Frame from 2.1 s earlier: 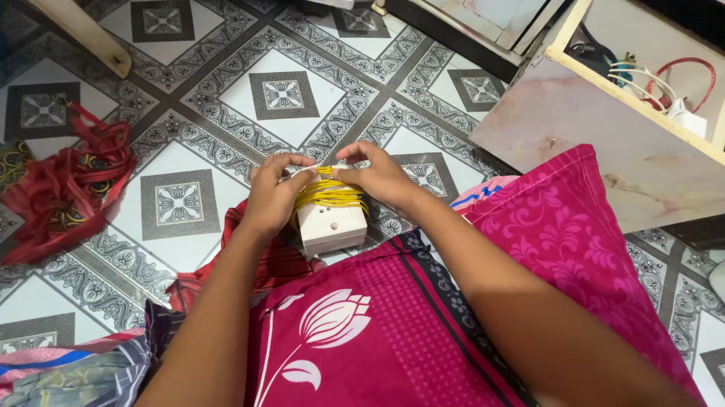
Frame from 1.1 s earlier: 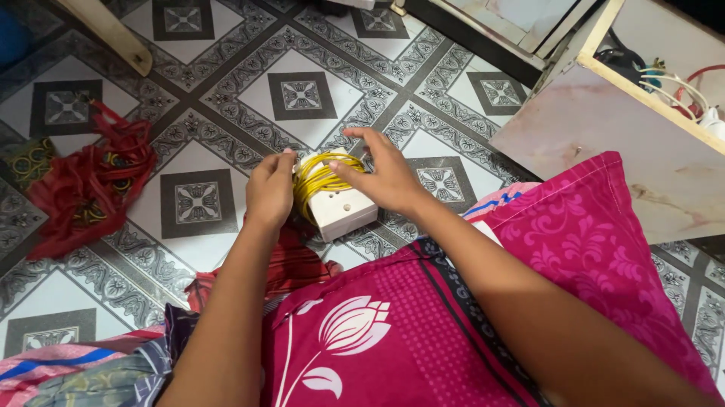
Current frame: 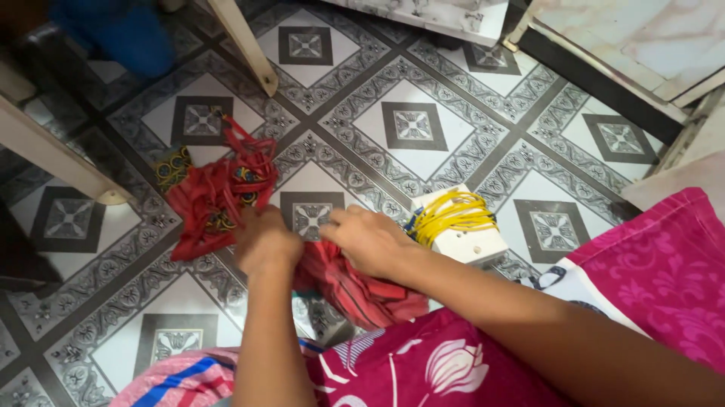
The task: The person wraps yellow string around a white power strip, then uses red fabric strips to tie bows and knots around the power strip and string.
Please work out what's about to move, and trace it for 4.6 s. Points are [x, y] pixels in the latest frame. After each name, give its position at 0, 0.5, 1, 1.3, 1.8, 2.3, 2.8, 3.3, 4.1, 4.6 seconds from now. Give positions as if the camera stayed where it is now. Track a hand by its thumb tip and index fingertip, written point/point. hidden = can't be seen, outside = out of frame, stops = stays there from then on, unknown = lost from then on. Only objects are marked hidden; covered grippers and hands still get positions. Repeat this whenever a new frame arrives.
red striped cloth: [357, 288] [341, 235] [355, 259] [359, 245] stops
tangled bunch of red fabric strips: [227, 192] [227, 192] [227, 192] [227, 192] [227, 192] [227, 192] [227, 192] [227, 192] [227, 192] [249, 160]
wide red fabric strip with patterned end: [188, 194] [188, 194] [250, 166] [336, 115] [315, 177] [316, 168] [445, 153] [485, 192] [389, 153] [376, 137]
left hand: [290, 236]/[271, 217] [282, 227]/[274, 221] [302, 151]/[303, 141] [329, 106]/[334, 91] [183, 172]/[179, 172] [222, 190]/[206, 189] [405, 144]/[388, 173] [448, 178]/[436, 174] [294, 211]/[291, 192] [238, 186]/[228, 155]
right hand: [347, 251]/[328, 236] [339, 216]/[333, 183] [326, 211]/[329, 155] [348, 182]/[342, 156] [431, 162]/[442, 172] [414, 145]/[402, 141] [490, 136]/[461, 123] [474, 215]/[466, 178] [384, 102]/[375, 86] [315, 203]/[313, 151]

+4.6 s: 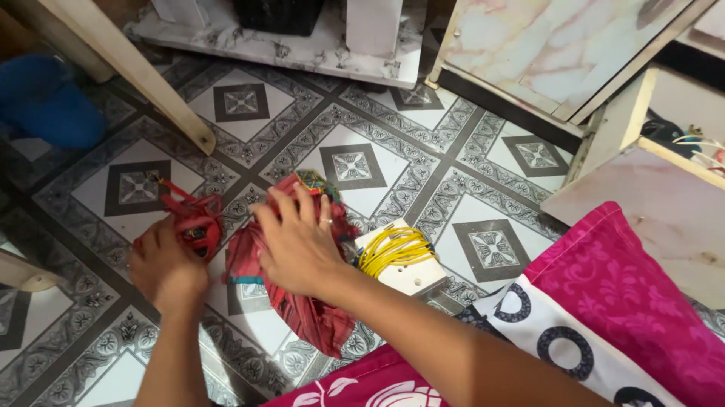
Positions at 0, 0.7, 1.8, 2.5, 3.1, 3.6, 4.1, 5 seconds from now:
tangled bunch of red fabric strips: [190, 224] [198, 227] [215, 241] [204, 220] [207, 219] [185, 229] stops
narrow red fabric strip: hidden hidden hidden [242, 214] [279, 124] [248, 156] [315, 155] [371, 164]
left hand: [185, 248]/[171, 219] [188, 225]/[184, 217] [197, 197]/[190, 190] [241, 252]/[219, 210] [244, 248]/[222, 216] [238, 172]/[244, 149] [231, 180]/[247, 184] [296, 165]/[309, 168]
right hand: [264, 257]/[256, 206] [283, 282]/[281, 247] [269, 254]/[272, 218] [247, 215]/[253, 211] [257, 110]/[267, 119] [259, 147]/[266, 139] [389, 125]/[389, 117] [433, 148]/[425, 178]

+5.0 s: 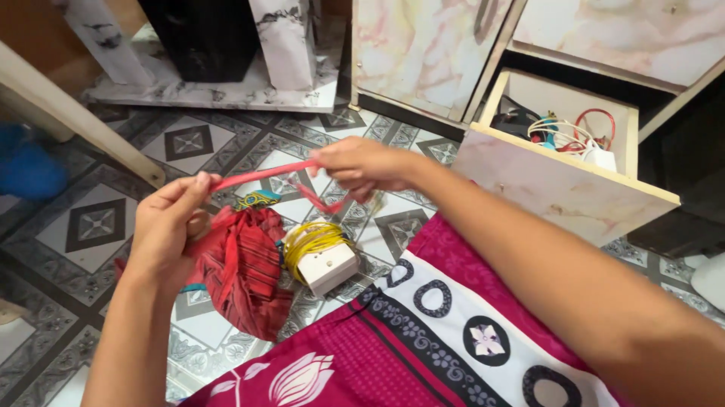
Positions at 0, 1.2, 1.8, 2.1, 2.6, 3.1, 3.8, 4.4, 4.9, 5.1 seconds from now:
white power strip wrapped in yellow cord: [321, 254] [321, 254] [321, 254] [318, 259] [318, 242] [321, 225] [318, 222] [336, 228] [353, 222] [353, 222]
narrow red fabric strip: [270, 173] [321, 225] [316, 239] [328, 249] [323, 221] [295, 239] [330, 263] [319, 220] [338, 213] [319, 204]
left hand: [205, 179]/[220, 181] [293, 205]/[292, 206] [289, 221]/[286, 219] [297, 237]/[295, 234] [287, 243]/[288, 244] [277, 220]/[279, 219] [271, 219]/[271, 220] [319, 217]/[318, 212] [330, 212]/[329, 202] [327, 222]/[327, 210]
right hand: [317, 155]/[316, 179] [349, 258]/[341, 236] [354, 277]/[352, 261] [354, 278]/[365, 283] [363, 247]/[357, 242] [351, 227]/[346, 235] [343, 224]/[339, 216] [333, 219]/[329, 213] [337, 193]/[333, 190] [328, 193]/[323, 182]

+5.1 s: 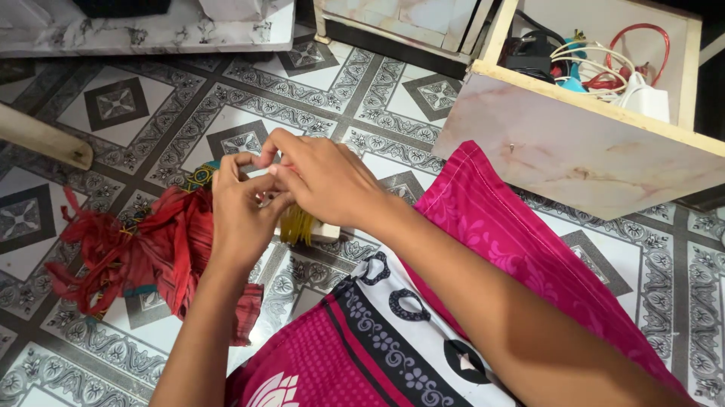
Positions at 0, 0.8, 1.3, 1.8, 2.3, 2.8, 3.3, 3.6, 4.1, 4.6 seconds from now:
white power strip wrapped in yellow cord: [298, 222] [298, 222] [292, 223] [287, 233] [283, 228] [296, 223] [292, 215] [299, 221] [285, 221] [287, 214]
narrow red fabric strip: [272, 181] [294, 179] [291, 168] [302, 167] [286, 176] [272, 178] [289, 199] [279, 204] [269, 206] [272, 202]
left hand: [289, 199]/[287, 185] [282, 181]/[286, 179] [277, 177]/[275, 172] [288, 180]/[286, 172] [257, 168]/[262, 165] [256, 169]/[229, 152] [328, 281]/[358, 272] [279, 223]/[264, 177] [297, 242]/[253, 210] [297, 230]/[255, 200]
right hand: [277, 169]/[268, 155] [338, 153]/[335, 138] [290, 193]/[289, 192] [275, 205]/[292, 210] [274, 190]/[288, 212] [290, 179]/[280, 188] [289, 176]/[286, 184] [288, 176]/[282, 183] [282, 182]/[279, 189] [286, 177]/[281, 184]

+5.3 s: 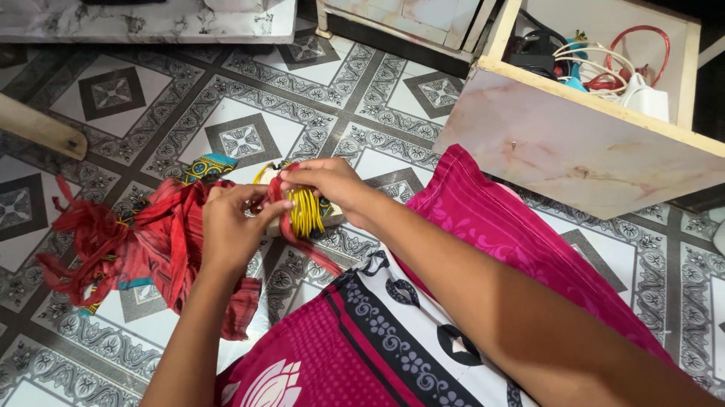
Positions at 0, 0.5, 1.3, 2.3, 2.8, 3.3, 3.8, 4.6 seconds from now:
white power strip wrapped in yellow cord: [301, 208] [299, 214] [304, 210] [296, 211] [292, 210] [288, 217] [295, 222] [289, 225]
narrow red fabric strip: [278, 197] [276, 188] [272, 197] [264, 200] [274, 191] [271, 195] [250, 197] [263, 181]
left hand: [287, 207]/[270, 196] [264, 190]/[264, 169] [220, 204]/[196, 225] [171, 202]/[181, 194] [243, 214]/[237, 220] [251, 212]/[245, 219] [232, 190]/[233, 203] [273, 177]/[264, 171]
right hand: [287, 173]/[284, 182] [285, 177]/[281, 184] [331, 181]/[333, 180] [320, 185]/[326, 195] [302, 165]/[302, 168] [294, 171]/[294, 172] [283, 169]/[291, 167] [273, 191]/[264, 186]

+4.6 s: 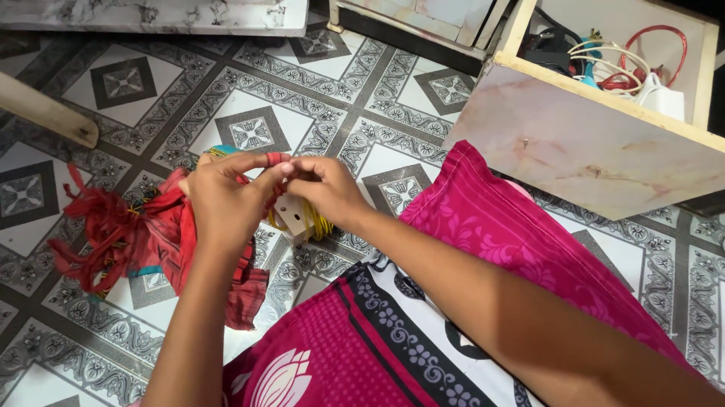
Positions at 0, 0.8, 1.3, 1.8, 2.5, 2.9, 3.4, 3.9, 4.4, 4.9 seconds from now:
white power strip wrapped in yellow cord: [301, 217] [304, 223] [304, 226] [306, 223] [315, 221] [311, 223] [317, 226] [303, 212] stops
narrow red fabric strip: [276, 172] [281, 180] [278, 182] [297, 172] [307, 166] [302, 172] [300, 176] [295, 162] stops
left hand: [288, 168]/[279, 162] [270, 182]/[281, 162] [268, 183]/[273, 185] [275, 170]/[271, 165] [304, 183]/[278, 164] [297, 193]/[282, 183] [289, 199]/[284, 194] [280, 166]/[270, 152] [274, 162]/[278, 148] [253, 157]/[266, 145]
right hand: [286, 183]/[277, 178] [277, 182]/[274, 184] [274, 187]/[276, 193] [291, 178]/[286, 173] [299, 175]/[293, 171] [292, 178]/[288, 173] [286, 190]/[287, 177] [281, 168]/[279, 158] [279, 163]/[279, 152] [285, 162]/[279, 149]

